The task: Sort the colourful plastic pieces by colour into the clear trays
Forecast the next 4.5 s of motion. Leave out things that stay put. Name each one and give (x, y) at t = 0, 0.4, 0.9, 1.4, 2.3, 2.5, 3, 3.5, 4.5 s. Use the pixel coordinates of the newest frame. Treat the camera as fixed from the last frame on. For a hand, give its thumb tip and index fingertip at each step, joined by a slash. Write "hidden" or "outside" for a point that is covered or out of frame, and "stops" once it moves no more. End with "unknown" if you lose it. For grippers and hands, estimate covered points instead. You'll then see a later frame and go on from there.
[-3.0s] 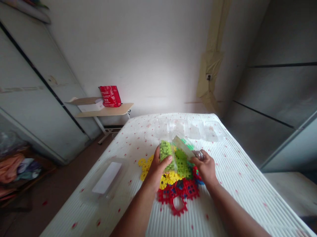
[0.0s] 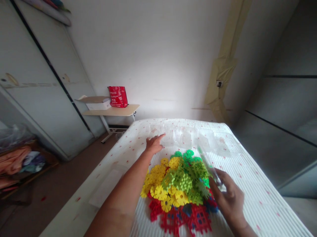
clear lid with white label: (210, 168) (209, 167) (208, 167) (209, 166) (139, 190) (113, 180) (104, 188) (102, 192) (107, 187)
left hand: (160, 146)/(164, 135) (161, 144)/(164, 142) (164, 144)/(166, 139) (164, 145)/(166, 134) (118, 184)/(123, 176) (88, 186)/(94, 178) (79, 197)/(84, 190) (79, 196)/(83, 188) (170, 219)/(169, 176)
right hand: (213, 178)/(211, 172) (213, 178)/(211, 172) (212, 177)/(210, 173) (213, 177)/(211, 173) (159, 179)/(160, 165) (132, 160)/(129, 156) (119, 166)/(118, 166) (113, 175)/(112, 171) (199, 213)/(197, 179)

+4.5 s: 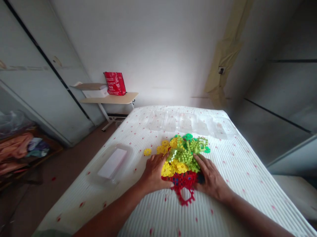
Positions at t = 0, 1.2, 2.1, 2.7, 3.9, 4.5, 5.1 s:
pile of colourful plastic pieces: (180, 164) (180, 161) (181, 165) (177, 161) (174, 158) (177, 166) (179, 174)
left hand: (170, 186)/(169, 154) (179, 170)/(172, 151) (174, 168)/(172, 169) (157, 195)/(166, 169) (197, 191)/(195, 170) (164, 145)/(160, 138) (169, 148)/(171, 141)
right hand: (195, 182)/(195, 156) (183, 158)/(186, 140) (167, 149)/(165, 136) (193, 185)/(187, 159) (185, 144)/(182, 138) (195, 160)/(194, 141) (181, 163)/(180, 140)

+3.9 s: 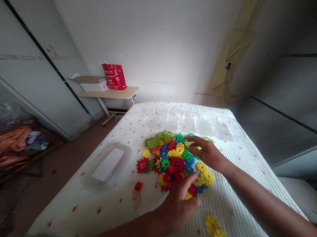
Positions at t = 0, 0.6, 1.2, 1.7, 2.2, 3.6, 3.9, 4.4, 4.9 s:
pile of colourful plastic pieces: (176, 163) (178, 169) (180, 179) (180, 180) (178, 182) stops
left hand: (201, 204)/(199, 177) (164, 146)/(160, 138) (169, 150)/(172, 141) (173, 150)/(178, 147) (158, 153)/(160, 159) (171, 160)/(173, 152) (169, 164)/(170, 158) (152, 175)/(165, 161) (155, 143)/(158, 143)
right hand: (188, 148)/(185, 141) (198, 163)/(197, 143) (183, 167)/(183, 141) (185, 157)/(177, 137) (171, 165)/(161, 141) (179, 162)/(178, 146) (174, 161)/(174, 148) (179, 196)/(173, 181) (199, 147)/(202, 144)

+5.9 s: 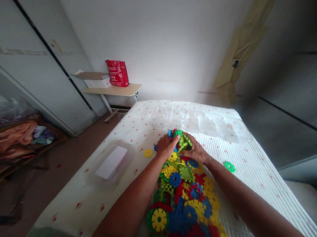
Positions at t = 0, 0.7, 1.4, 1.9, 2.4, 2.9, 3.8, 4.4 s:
left hand: (177, 135)/(176, 137) (177, 143)/(179, 138) (172, 141)/(171, 138) (161, 145)/(167, 140) (168, 146)/(168, 142) (178, 147)/(174, 131) outside/(172, 188) (180, 216)/(183, 186)
right hand: (181, 152)/(182, 133) (192, 152)/(189, 140) (194, 181)/(186, 169) (193, 174)/(186, 167) (174, 143)/(174, 144) (189, 151)/(184, 129) outside/(208, 210) (197, 205)/(194, 179)

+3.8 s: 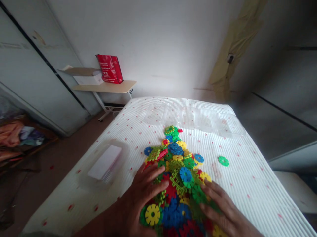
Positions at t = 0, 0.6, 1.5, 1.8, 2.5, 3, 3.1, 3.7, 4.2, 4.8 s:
pile of colourful plastic pieces: (176, 181) (175, 177) (181, 177) (182, 176) (179, 179) (180, 179) (180, 179) (179, 179) (181, 178) (181, 171)
left hand: outside/(167, 186) (175, 211)/(178, 183) (164, 139)/(164, 134) (167, 127)/(167, 124) (170, 136)/(169, 131) (177, 177)/(186, 172) (173, 181)/(183, 177) (152, 218)/(157, 180) (182, 227)/(182, 188) (174, 191)/(182, 173)
right hand: outside/(202, 204) (191, 200)/(188, 175) (174, 135)/(177, 130) (170, 135)/(172, 129) (174, 147)/(169, 129) (198, 155)/(193, 153) (194, 148)/(190, 147) (169, 139)/(166, 135) (181, 147)/(175, 145) (203, 229)/(204, 194)

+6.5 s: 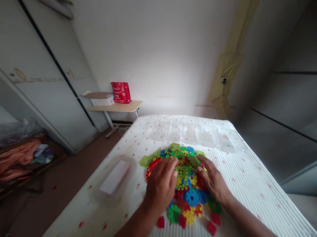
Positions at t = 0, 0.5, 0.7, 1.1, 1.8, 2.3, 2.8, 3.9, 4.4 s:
pile of colourful plastic pieces: (181, 178) (181, 176) (181, 178) (181, 183) (185, 180) (186, 182) (186, 188) (185, 185) (183, 184)
left hand: (173, 173)/(177, 160) (163, 157)/(159, 150) (165, 156)/(162, 151) (164, 157)/(168, 154) unknown
right hand: (201, 169)/(197, 157) (197, 155)/(193, 150) (195, 157)/(190, 153) (197, 160)/(193, 161) (203, 158)/(197, 160) (206, 157)/(198, 159) (211, 155)/(202, 158) (218, 188)/(211, 176) (223, 173)/(219, 163)

